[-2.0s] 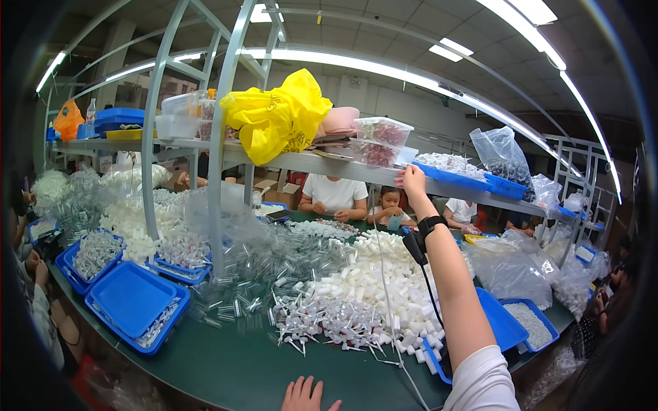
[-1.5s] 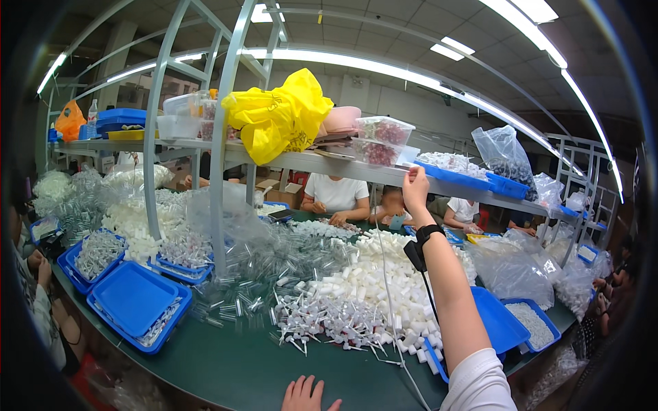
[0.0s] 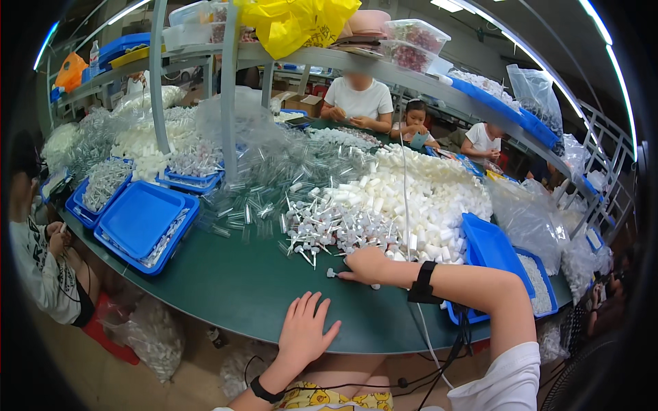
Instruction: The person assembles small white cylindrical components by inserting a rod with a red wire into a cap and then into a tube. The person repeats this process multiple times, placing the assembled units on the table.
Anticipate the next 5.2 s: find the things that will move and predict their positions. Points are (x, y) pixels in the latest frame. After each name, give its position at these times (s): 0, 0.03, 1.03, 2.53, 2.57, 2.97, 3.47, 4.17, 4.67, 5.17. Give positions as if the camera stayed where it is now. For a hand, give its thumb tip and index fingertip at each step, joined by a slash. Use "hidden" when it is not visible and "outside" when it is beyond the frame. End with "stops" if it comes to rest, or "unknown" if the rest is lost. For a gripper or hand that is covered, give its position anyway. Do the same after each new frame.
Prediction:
white capped rod with red wire: (332, 273) (335, 272) hidden (347, 381) (352, 380) (384, 376) (392, 368) (393, 372) (409, 367) (397, 378)
white cylinder: hidden hidden hidden (327, 362) (328, 362) (348, 369) (367, 386) (358, 388) (367, 379) (373, 379)
left hand: (339, 323)/(327, 300) (339, 323)/(328, 300) (337, 323)/(327, 301) (329, 375)/(328, 350) (330, 373)/(330, 350) (345, 370)/(351, 359) (381, 387)/(379, 387) (377, 393)/(373, 392) (370, 381)/(380, 368) (370, 382)/(372, 364)
right hand: (343, 277)/(358, 268) (343, 278)/(356, 269) (417, 235)/(418, 233) (355, 389)/(350, 374) (360, 388)/(357, 374) (380, 388)/(385, 371) (383, 377)/(388, 358) (387, 377)/(389, 362) (413, 367)/(402, 355) (398, 380)/(391, 365)

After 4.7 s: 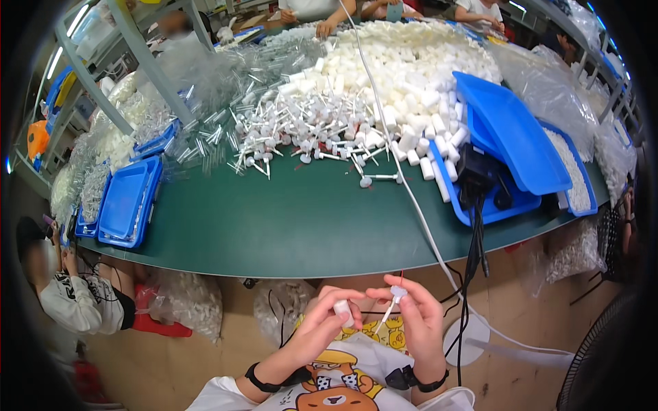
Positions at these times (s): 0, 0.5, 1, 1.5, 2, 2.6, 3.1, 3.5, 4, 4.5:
white capped rod with red wire: (396, 296) (374, 314) (367, 318) (366, 321) (374, 315) (374, 314) (377, 311) (409, 292) (394, 300) (398, 304)
white cylinder: (343, 312) (350, 313) (349, 315) (359, 318) (369, 321) (363, 321) (369, 314) (395, 299) (381, 300) (382, 302)
left hand: (347, 316)/(360, 296) (346, 318)/(350, 292) (350, 318)/(354, 296) (360, 328)/(364, 306) (368, 330)/(369, 301) (369, 327)/(368, 314) (358, 312)/(354, 308) (279, 253)/(267, 226) (211, 185)/(211, 164) (202, 192)/(197, 185)
right hand: (400, 296)/(386, 277) (376, 318)/(365, 296) (366, 323)/(359, 306) (364, 326)/(359, 309) (372, 321)/(369, 304) (372, 322)/(373, 306) (357, 322)/(356, 305) (393, 293)/(388, 292) (377, 302)/(379, 284) (377, 308)/(381, 291)

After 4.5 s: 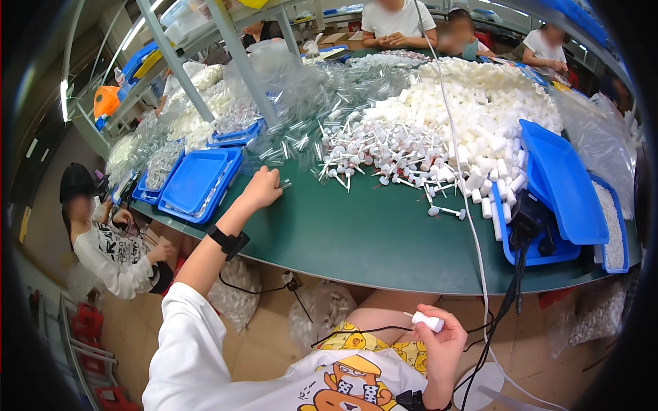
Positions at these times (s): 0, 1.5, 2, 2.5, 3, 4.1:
white capped rod with red wire: (438, 325) (433, 348) (431, 354) (430, 355) (432, 351) (434, 348)
white cylinder: (425, 321) (417, 351) (415, 352) (414, 354) (416, 352) (419, 351)
clear plastic tube: (283, 185) (386, 347) (394, 351) (397, 353) (403, 354) (412, 353)
left hand: (279, 190)/(276, 183) (391, 359)/(395, 340) (398, 364)/(403, 343) (400, 364)/(404, 349) (405, 365)/(407, 349) (418, 363)/(416, 349)
right hand: (419, 325)/(427, 311) (404, 358)/(439, 334) (403, 361)/(438, 336) (404, 360)/(436, 343) (405, 362)/(422, 342) (433, 353)/(422, 348)

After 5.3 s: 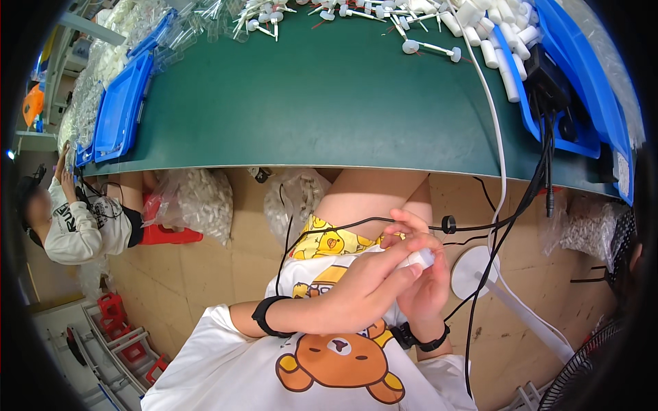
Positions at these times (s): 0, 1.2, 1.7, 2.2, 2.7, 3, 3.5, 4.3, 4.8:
white capped rod with red wire: (426, 257) (415, 260) (384, 227) (353, 205) (352, 196) (351, 191) (352, 199) (357, 204) (356, 197)
white cylinder: (412, 263) (405, 268) (370, 237) (347, 220) (350, 209) (350, 204) (351, 209) (354, 211) (355, 204)
clear plastic tube: (410, 264) (404, 269) (369, 238) (346, 222) (350, 212) (350, 205) (351, 209) (354, 212) (355, 205)
left hand: (408, 274)/(432, 246) (413, 281)/(416, 246) (386, 243)/(386, 227) (358, 222)/(366, 222) (352, 207)/(368, 212) (356, 204)/(362, 216) (359, 211)/(361, 219) (359, 220)/(347, 241) (368, 200)/(372, 210)
right hand: (442, 257)/(401, 245) (425, 259)/(389, 248) (395, 222)/(359, 205) (381, 211)/(348, 213) (367, 212)/(345, 215) (332, 221)/(344, 202) (330, 215)/(337, 200) (331, 207)/(332, 199) (332, 221)/(343, 195)

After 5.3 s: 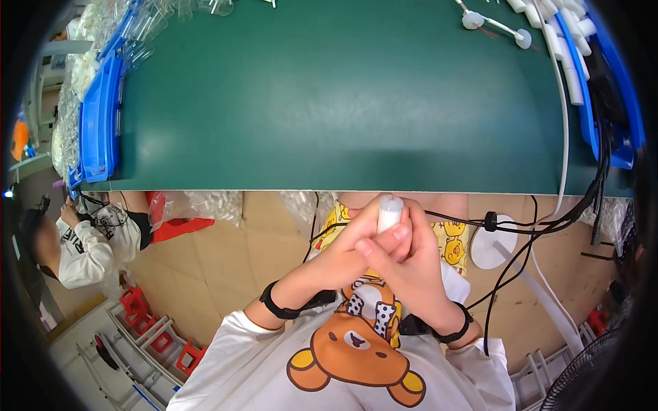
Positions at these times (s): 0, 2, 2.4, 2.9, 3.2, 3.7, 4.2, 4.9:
white capped rod with red wire: (391, 203) (380, 215) (377, 216) (383, 210) (391, 237) (400, 275) (346, 96) (314, 121)
white cylinder: (389, 220) (382, 219) (376, 218) (385, 223) (389, 265) (396, 302) (336, 127) (275, 128)
clear plastic tube: (389, 221) (381, 225) (375, 226) (384, 228) (386, 269) (392, 302) (334, 136) (282, 128)
left hand: (403, 229)/(402, 229) (384, 227)/(390, 238) (387, 220)/(391, 244) (393, 236)/(403, 230) (364, 269)/(416, 261) (375, 308)/(435, 285) (340, 239)/(377, 209) (354, 196)/(375, 198)
right hand: (355, 245)/(376, 204) (356, 251)/(387, 232) (347, 247)/(375, 235) (369, 279)/(379, 215) (368, 298)/(423, 216) (372, 318)/(413, 271) (333, 202)/(393, 97) (455, 70)/(469, 33)

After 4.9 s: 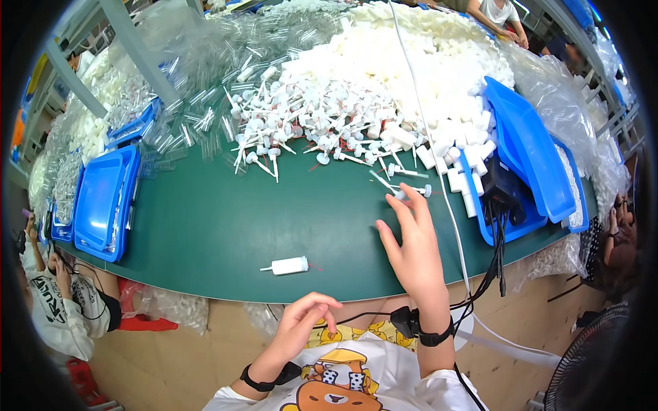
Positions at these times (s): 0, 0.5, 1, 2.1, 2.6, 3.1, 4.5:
white capped rod with red wire: (397, 193) hidden hidden (399, 319) (378, 345) (380, 330) (376, 323)
white cylinder: hidden hidden (445, 181) (336, 325) (352, 317) (359, 328) (370, 337)
left hand: (324, 306)/(338, 306) (323, 307)/(337, 305) (322, 308)/(337, 305) (341, 334)/(325, 312) (357, 330)/(362, 293) (355, 331)/(364, 300) (368, 344)/(361, 326)
right hand: (383, 225)/(392, 199) (464, 205)/(472, 184) (444, 188)/(447, 172) (379, 339)/(400, 309) (362, 361)/(356, 331) (368, 345)/(362, 315) (378, 328)/(366, 317)

